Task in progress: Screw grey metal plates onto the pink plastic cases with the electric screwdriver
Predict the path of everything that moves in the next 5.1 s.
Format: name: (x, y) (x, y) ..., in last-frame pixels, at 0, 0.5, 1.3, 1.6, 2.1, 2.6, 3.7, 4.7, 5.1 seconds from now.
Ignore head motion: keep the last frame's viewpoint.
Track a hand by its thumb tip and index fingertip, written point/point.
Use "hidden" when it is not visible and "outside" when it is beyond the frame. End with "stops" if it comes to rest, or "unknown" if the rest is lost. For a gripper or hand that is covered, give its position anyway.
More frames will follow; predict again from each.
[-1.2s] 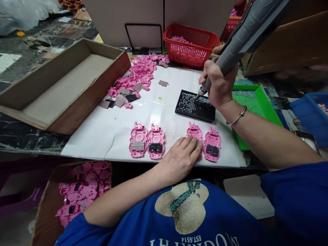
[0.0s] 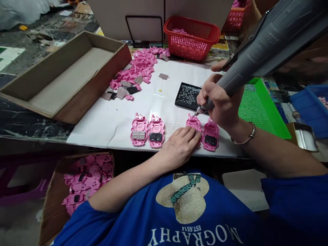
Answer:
grey electric screwdriver: (259, 53) (252, 60) (242, 24) (241, 24) (257, 15) (268, 54) (300, 68) (246, 26) (245, 28)
pink case with grey plate: (194, 129) (193, 129) (193, 128) (193, 128) (193, 128) (194, 129) (225, 138) stops
pink case with black plate: (156, 132) (156, 132) (156, 132) (156, 132) (156, 132) (156, 132) (156, 132) (192, 129) (192, 129)
right hand: (203, 85)/(210, 71) (196, 94)/(205, 89) (206, 46)/(213, 29) (203, 49)/(212, 34) (210, 41)/(222, 31) (211, 85)/(218, 73) (256, 74)/(275, 53) (204, 54)/(213, 34) (204, 56)/(210, 41)

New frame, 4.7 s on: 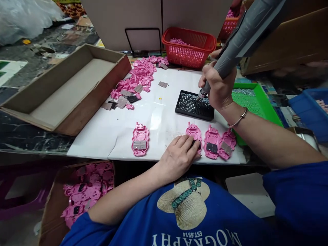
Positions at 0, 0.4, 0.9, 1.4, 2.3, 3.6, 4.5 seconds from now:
grey electric screwdriver: (242, 40) (241, 41) (254, 35) (257, 69) (253, 32) (267, 54) (256, 65)
right hand: (202, 66)/(210, 46) (202, 68)/(208, 53) (210, 61)/(221, 49) (201, 102)/(210, 86) (213, 54)/(226, 48) (214, 79)/(224, 65) (203, 100)/(212, 87)

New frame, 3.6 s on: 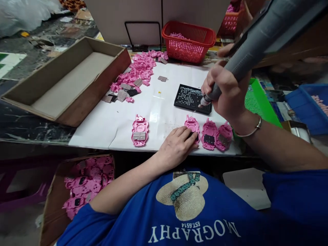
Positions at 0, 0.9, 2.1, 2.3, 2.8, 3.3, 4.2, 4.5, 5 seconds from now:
grey electric screwdriver: (259, 42) (247, 53) (240, 33) (238, 35) (243, 32) (231, 48) (219, 53) (232, 36) (241, 28)
pink case with grey plate: (139, 131) (139, 131) (176, 125) stops
left hand: (197, 144)/(197, 135) (198, 144)/(198, 134) (189, 139)/(185, 129) stops
right hand: (210, 67)/(220, 55) (200, 90)/(208, 78) (200, 59)/(206, 48) (201, 60)/(207, 56) (202, 56)/(211, 45) (181, 78)/(189, 66) (171, 90)/(180, 84) (180, 75)/(189, 63) (202, 53)/(203, 43)

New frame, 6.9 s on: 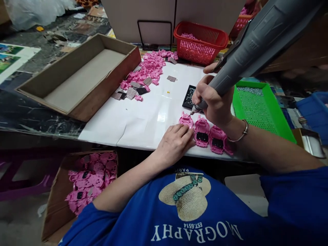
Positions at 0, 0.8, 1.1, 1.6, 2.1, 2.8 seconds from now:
grey electric screwdriver: (251, 51) (299, 23) outside outside stops
pink case with black plate: (217, 139) (217, 139) (217, 139) (215, 143) (217, 140) (211, 121)
pink case with grey plate: (230, 145) (230, 145) (230, 145) (229, 137) (231, 139) (227, 116)
pink case with black plate: (202, 133) (202, 133) (207, 135) (202, 129) (198, 126) (188, 123)
pink case with grey plate: (186, 126) (185, 125) (204, 124) (197, 127) (191, 129) (178, 139)
left hand: (196, 141)/(194, 130) (195, 139)/(195, 129) (211, 146)/(212, 133) (200, 143)/(200, 139) (192, 138)/(190, 118) (186, 130)/(184, 121)
right hand: (196, 86)/(206, 73) (236, 57)/(246, 45) (308, 90)/outside (210, 155)/(213, 140) (232, 149)/(228, 139) (230, 138)/(228, 123)

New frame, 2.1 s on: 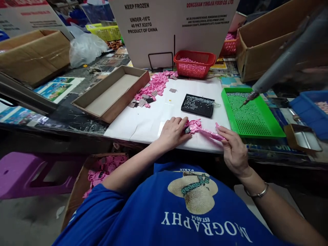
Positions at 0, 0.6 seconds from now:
pink case with black plate: (209, 134) (199, 116)
pink case with grey plate: (220, 133) (209, 111)
pink case with black plate: (195, 126) (183, 120)
pink case with grey plate: (188, 128) (176, 133)
left hand: (190, 135)/(187, 119) (180, 124)/(181, 120)
right hand: (221, 141)/(216, 131) (211, 125)/(207, 114)

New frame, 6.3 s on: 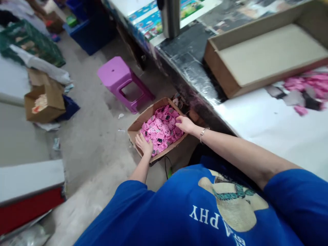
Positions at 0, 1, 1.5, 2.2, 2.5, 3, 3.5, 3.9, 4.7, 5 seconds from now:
pile of pink parts and grey plates: (305, 92) (305, 92) (305, 92) outside outside outside outside outside outside outside
left hand: (150, 138)/(142, 133) (258, 91)/(266, 69) (269, 99)/(282, 80) outside (317, 99)/(309, 69) outside outside outside (301, 98)/(294, 87) (277, 119)/(271, 118)
right hand: (173, 122)/(175, 121) (316, 216)/(314, 213) (312, 215)/(306, 210) (303, 215)/(298, 208) (310, 221)/(299, 211) (303, 217)/(296, 209) (276, 197)/(270, 189) (284, 195)/(268, 179) (309, 213)/(297, 204) (305, 212)/(296, 203)

